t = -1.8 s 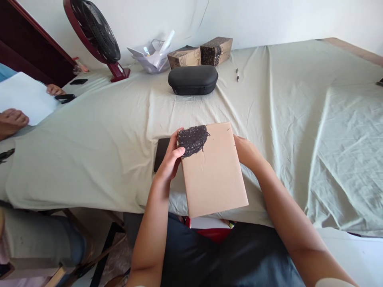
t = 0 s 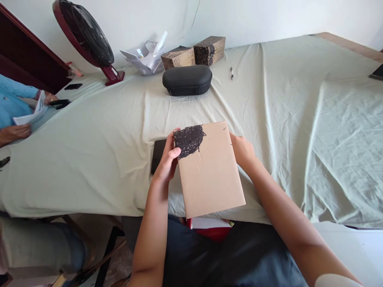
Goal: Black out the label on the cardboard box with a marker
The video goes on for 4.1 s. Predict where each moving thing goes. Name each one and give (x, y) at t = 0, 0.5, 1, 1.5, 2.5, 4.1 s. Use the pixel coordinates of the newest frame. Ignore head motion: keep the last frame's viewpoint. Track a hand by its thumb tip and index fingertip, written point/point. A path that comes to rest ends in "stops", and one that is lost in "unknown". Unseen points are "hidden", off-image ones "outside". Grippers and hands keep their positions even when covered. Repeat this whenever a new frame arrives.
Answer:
cardboard box with blacked-out corner: (209, 168) (207, 167) (208, 168) (204, 173) (210, 181) (192, 191)
black marker: hidden (242, 139) (255, 130) (243, 138) (295, 94) (220, 95)
left hand: (178, 148)/(181, 130) (176, 147)/(179, 129) (177, 145)/(179, 130) (167, 137)/(157, 121) (181, 145)/(201, 148) (161, 149)/(179, 133)
right hand: (225, 140)/(221, 137) (239, 145)/(238, 126) (236, 126)/(243, 127) (224, 139)/(229, 137) (227, 108)/(229, 115) (195, 107)/(214, 110)

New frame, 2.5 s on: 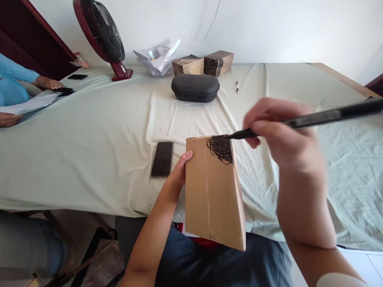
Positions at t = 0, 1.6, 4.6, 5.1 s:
cardboard box with blacked-out corner: (214, 190) (199, 198) hidden hidden
black marker: (308, 120) (235, 110) (238, 152) (243, 154)
left hand: (190, 151)/(206, 156) (172, 153)/(189, 139) unknown
right hand: (247, 124)/(248, 131) (211, 117)/(228, 123) (222, 145)/(225, 153) (220, 148)/(221, 148)

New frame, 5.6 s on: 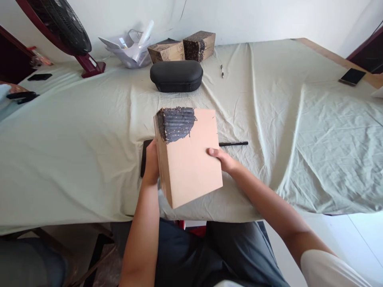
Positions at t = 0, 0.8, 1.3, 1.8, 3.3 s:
cardboard box with blacked-out corner: (188, 155) (195, 133) (195, 133) (196, 132) (188, 131)
black smartphone: (145, 157) (154, 157) (153, 158) hidden (152, 153)
left hand: (167, 143)/(172, 143) (164, 154)/(141, 150) (164, 153)/(135, 140) unknown
right hand: (205, 150)/(192, 142) (208, 151)/(214, 118) (208, 151)/(211, 118) (209, 149)/(209, 119) (204, 150)/(206, 121)

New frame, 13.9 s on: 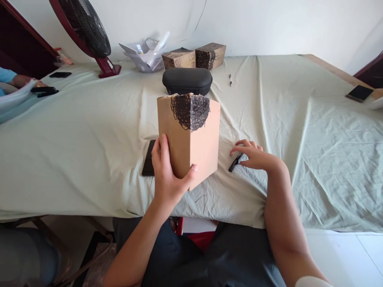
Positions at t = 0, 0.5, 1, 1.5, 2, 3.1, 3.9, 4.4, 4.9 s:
cardboard box with blacked-out corner: (189, 137) (190, 139) (193, 141) (193, 141) (192, 142) (196, 143) (197, 143) (201, 143) (200, 143)
black marker: (238, 160) (228, 139) (231, 144) (242, 142) (294, 114) (243, 86) (249, 78) (247, 68) (241, 75)
left hand: (194, 165)/(165, 134) (198, 167)/(167, 135) (200, 168)/(170, 136) (201, 169)/(170, 136) (204, 173)/(176, 139) (216, 178)/(184, 144) (212, 176)/(183, 144) (207, 175)/(183, 144) (207, 176)/(183, 144)
right hand: (243, 163)/(231, 159) (227, 140)/(232, 146) (224, 144)/(226, 149) (241, 145)/(242, 136) (278, 105)/(263, 116) (198, 117)/(211, 126) (209, 86)/(217, 108) (215, 82)/(225, 103) (214, 86)/(227, 102)

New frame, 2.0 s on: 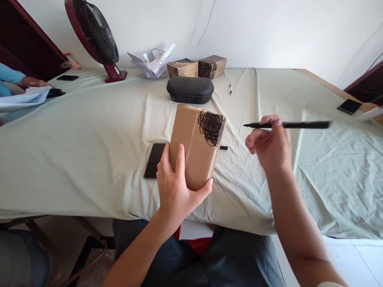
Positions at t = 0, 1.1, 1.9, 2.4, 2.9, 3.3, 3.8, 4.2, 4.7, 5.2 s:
cardboard box with blacked-out corner: (196, 147) (199, 147) (200, 147) (204, 147) (203, 148) (202, 147) (196, 146) (192, 145) (196, 145) (189, 144)
black marker: (288, 125) (247, 103) (252, 98) (249, 86) (243, 90) (244, 91) (263, 100) (238, 122) (256, 98) (262, 86)
left hand: (206, 176)/(182, 143) (217, 181)/(188, 148) (213, 179)/(188, 148) (209, 179)/(188, 148) (208, 179)/(188, 148) (208, 179)/(187, 148) (205, 176)/(181, 145) (205, 175)/(181, 145) (205, 176)/(183, 145) (200, 172)/(173, 141)
right hand: (275, 116)/(261, 125) (205, 124)/(215, 132) (216, 98)/(221, 116) (220, 93)/(228, 112) (218, 97)/(229, 111) (222, 95)/(232, 111) (222, 110)/(231, 120) (197, 133)/(207, 137) (216, 121)/(229, 129) (232, 95)/(236, 106)

